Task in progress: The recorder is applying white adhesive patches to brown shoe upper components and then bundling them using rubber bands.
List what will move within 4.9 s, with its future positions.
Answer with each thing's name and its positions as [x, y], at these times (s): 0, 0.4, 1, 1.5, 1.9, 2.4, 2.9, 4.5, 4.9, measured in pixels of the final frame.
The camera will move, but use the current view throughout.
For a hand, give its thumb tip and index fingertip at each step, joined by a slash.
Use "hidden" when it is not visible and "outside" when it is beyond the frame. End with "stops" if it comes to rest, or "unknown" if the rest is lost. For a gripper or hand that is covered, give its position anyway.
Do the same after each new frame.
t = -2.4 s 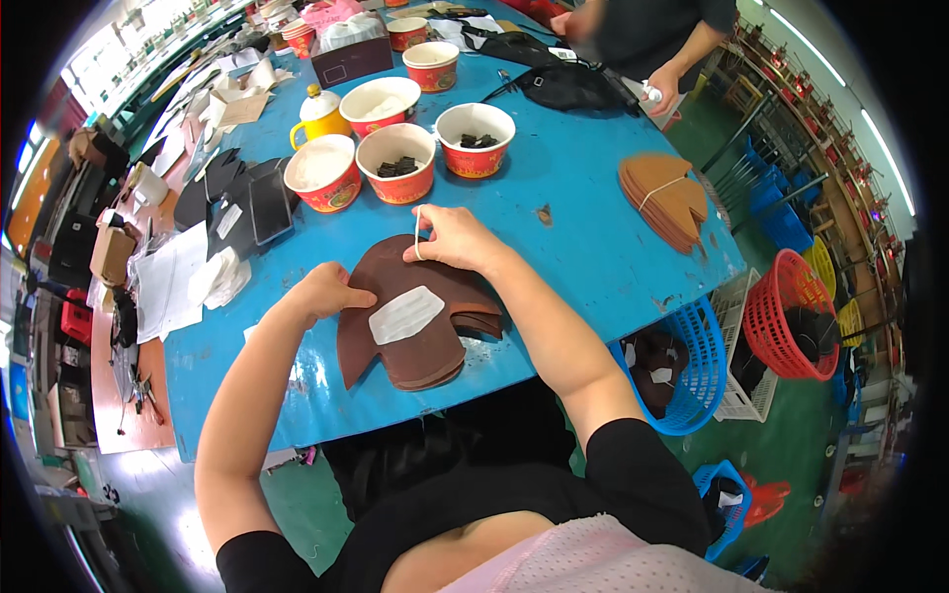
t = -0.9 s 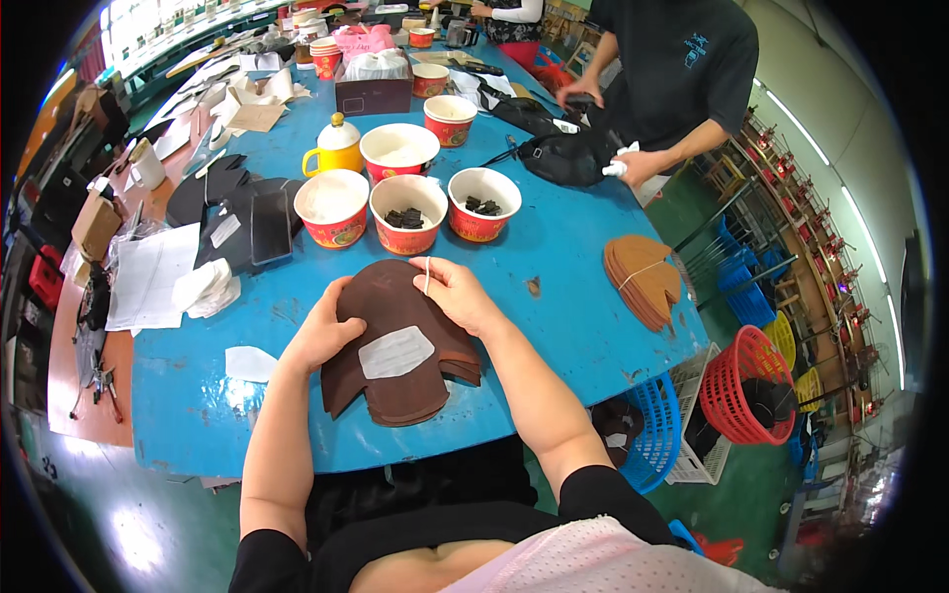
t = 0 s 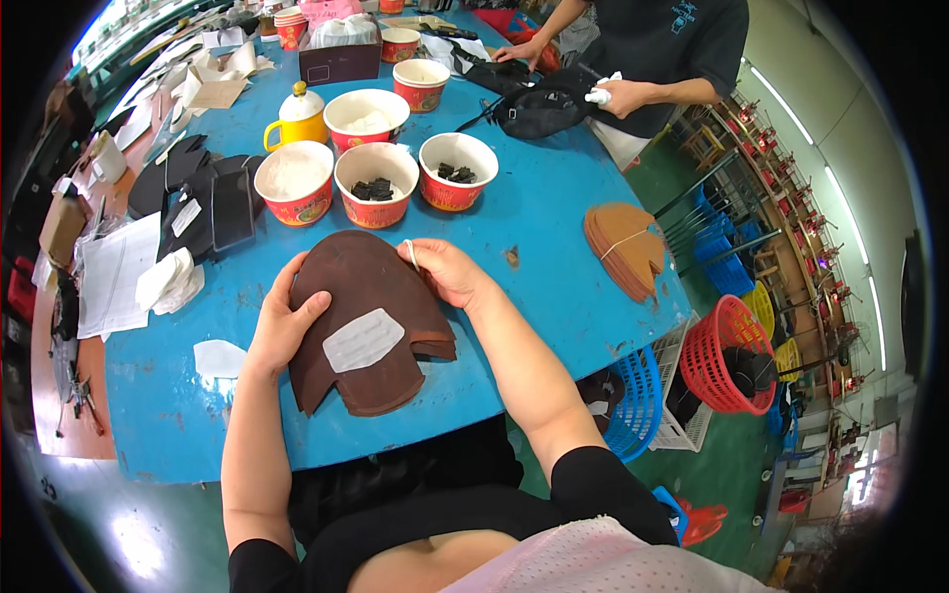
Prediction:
stack of brown shoe uppers with white patch: [366, 323] [368, 324] [364, 323] [361, 321] [365, 315] [370, 335] [366, 338] [355, 319] [361, 304]
white rubber band: [411, 254] [401, 245] [395, 262] [390, 258] [434, 234] [319, 271] [311, 265] [360, 276] [369, 309]
left hand: [327, 295]/[309, 256] [330, 293]/[308, 251] [324, 290]/[299, 256] [324, 309]/[316, 275] [330, 302]/[327, 269] [338, 302]/[335, 275] [333, 294]/[301, 249] [303, 285]/[279, 265] [298, 268]/[279, 250]
right hand: [400, 248]/[388, 258] [394, 240]/[376, 251] [378, 283]/[380, 245] [376, 277]/[370, 243] [407, 247]/[397, 213] [346, 285]/[342, 260] [337, 275]/[325, 254] [413, 328]/[426, 291] [447, 373]/[456, 345]

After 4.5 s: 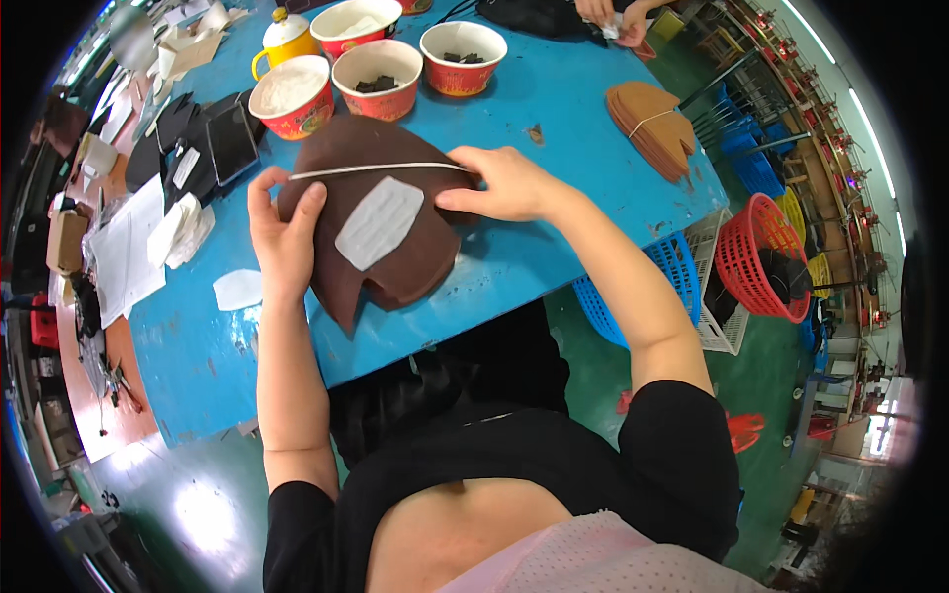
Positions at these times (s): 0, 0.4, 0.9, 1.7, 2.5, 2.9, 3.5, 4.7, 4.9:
stack of brown shoe uppers with white patch: [378, 212] [383, 197] [387, 194] [341, 159] [349, 193] [353, 194] [358, 197] [375, 204] [374, 213]
white rubber band: [378, 168] [392, 199] [383, 179] [320, 159] [335, 173] [336, 170] [338, 162] [366, 183] [364, 191]
left hand: [318, 186]/[289, 173] [311, 171]/[288, 160] [317, 176]/[304, 159] [276, 172]/[249, 167] [294, 183]/[272, 181] [299, 185]/[273, 179] [303, 181]/[276, 172] [325, 184]/[298, 167] [324, 186]/[298, 168]
right hand: [441, 213]/[450, 177] [482, 258]/[489, 228] [478, 213]/[494, 184] [401, 150]/[386, 150] [407, 165]/[425, 170] [397, 176]/[397, 158] [390, 160]/[395, 147] [424, 129]/[417, 129] [414, 148]/[403, 141]

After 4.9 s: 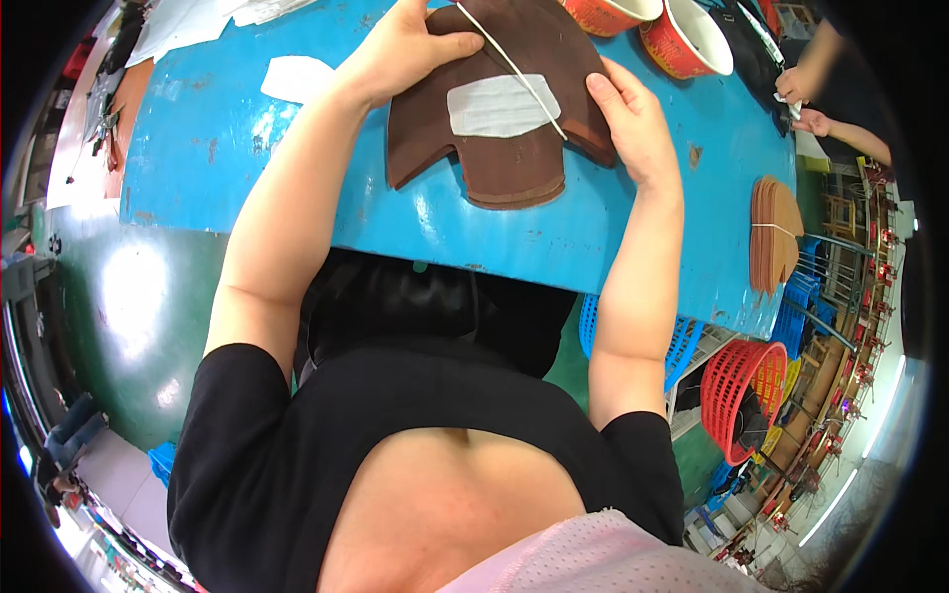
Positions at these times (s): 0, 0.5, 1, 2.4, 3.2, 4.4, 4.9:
stack of brown shoe uppers with white patch: [504, 98] [528, 115] [550, 161] [536, 106] [530, 122] [730, 439] [637, 353]
white rubber band: [515, 71] [544, 84] [546, 127] [547, 86] [533, 95] [739, 447] [642, 359]
left hand: [477, 35]/outside [496, 42]/[500, 13] [494, 80]/[494, 77] [525, 68]/[521, 37] [518, 79]/[506, 45] [473, 30]/[472, 25] [454, 39]/[457, 33]
right hand: [593, 73]/[580, 57] [602, 77]/[594, 53] [612, 95]/[592, 65] [596, 59]/[633, 13] [574, 58]/[615, 48] [702, 462]/[702, 454] [638, 389]/[635, 379]

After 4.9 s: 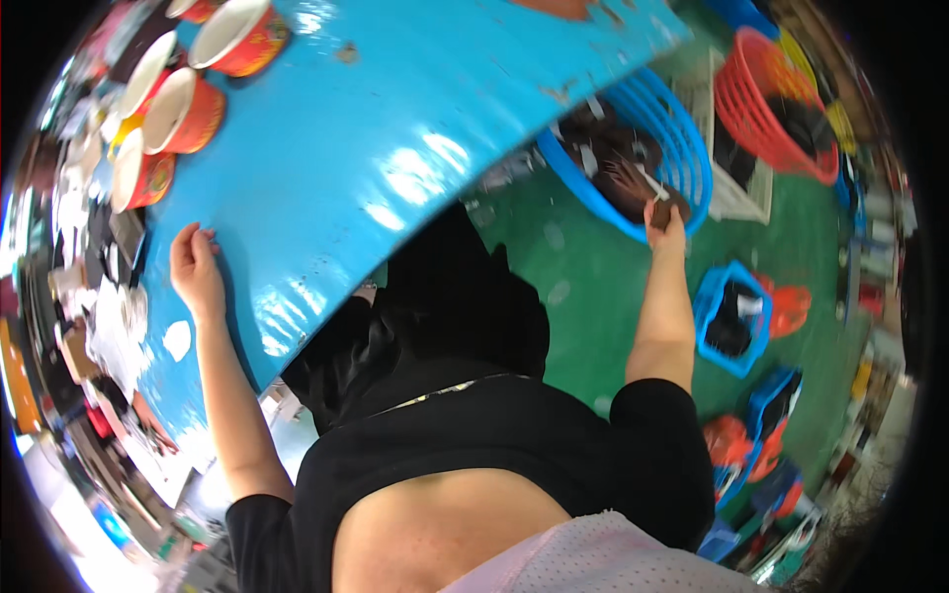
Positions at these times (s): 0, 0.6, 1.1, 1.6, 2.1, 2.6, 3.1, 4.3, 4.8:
stack of brown shoe uppers with white patch: [641, 184] [591, 180] stops
stack of brown stitched shoe uppers: [560, 6] outside outside [416, 13] [288, 145] [321, 168] [318, 190] [297, 173] [298, 188]
white rubber band: hidden outside outside [162, 146] [191, 254] [221, 253] [238, 269] [315, 62] [335, 57]
left hand: [200, 230]/[201, 221] [217, 225]/[214, 216] [224, 213]/[224, 205] [278, 277]/[215, 186] [155, 277]/[175, 251] [198, 284]/[220, 271] [208, 267]/[224, 251] [191, 254]/[204, 241] [201, 262]/[202, 244]
right hand: [678, 210]/[667, 204] [549, 9]/outside outside [250, 44]/outside [211, 191]/[242, 182] [237, 182]/[242, 160] [233, 212]/[230, 211] [303, 70]/[293, 55] [216, 181]/[226, 156]

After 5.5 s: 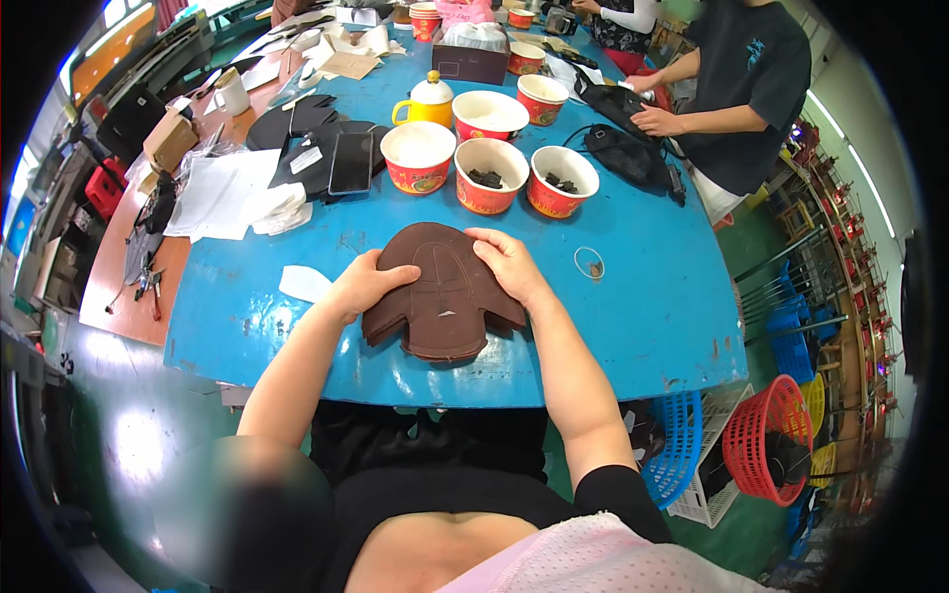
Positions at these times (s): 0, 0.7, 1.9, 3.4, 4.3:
left hand: [416, 269]/[400, 263] [392, 272]/[377, 254] [406, 290]/[389, 224] [435, 339]/[443, 353] [439, 328]/[390, 293]
right hand: [474, 245]/[465, 234] [474, 248]/[467, 239] [454, 264]/[464, 220] [492, 248]/[470, 236] [444, 257]/[447, 248]

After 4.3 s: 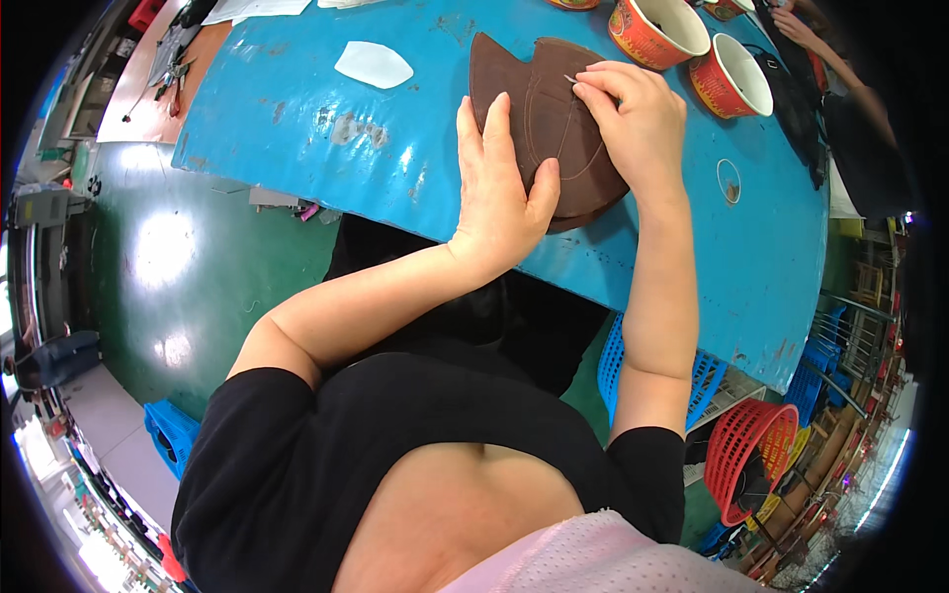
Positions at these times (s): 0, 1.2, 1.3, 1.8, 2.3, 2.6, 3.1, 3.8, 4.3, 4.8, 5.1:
white adhesive patch: [374, 64] [390, 47] [386, 9] hidden hidden hidden hidden [429, 7] stops
small black plastic piece: hidden hidden hidden hidden hidden hidden [670, 22] [704, 81] [701, 72] [687, 62] [670, 64]
left hand: [545, 166]/[496, 99] [390, 53]/[385, 44] [379, 15]/[375, 14] outside [638, 16]/[637, 18] [626, 15]/[636, 16] [661, 22]/[663, 14] [698, 66]/[699, 67] [694, 64]/[692, 58] [674, 48]/[681, 50] [664, 51]/[671, 55]
right hand: [582, 83]/[588, 75] [681, 103]/[695, 94] [687, 101]/[708, 89] [707, 100]/[708, 94] [704, 100]/[708, 99] [705, 98]/[708, 96] [702, 101]/[712, 98] [725, 97]/[722, 80] [715, 92]/[722, 89] [715, 101]/[723, 94] [713, 101]/[727, 96]

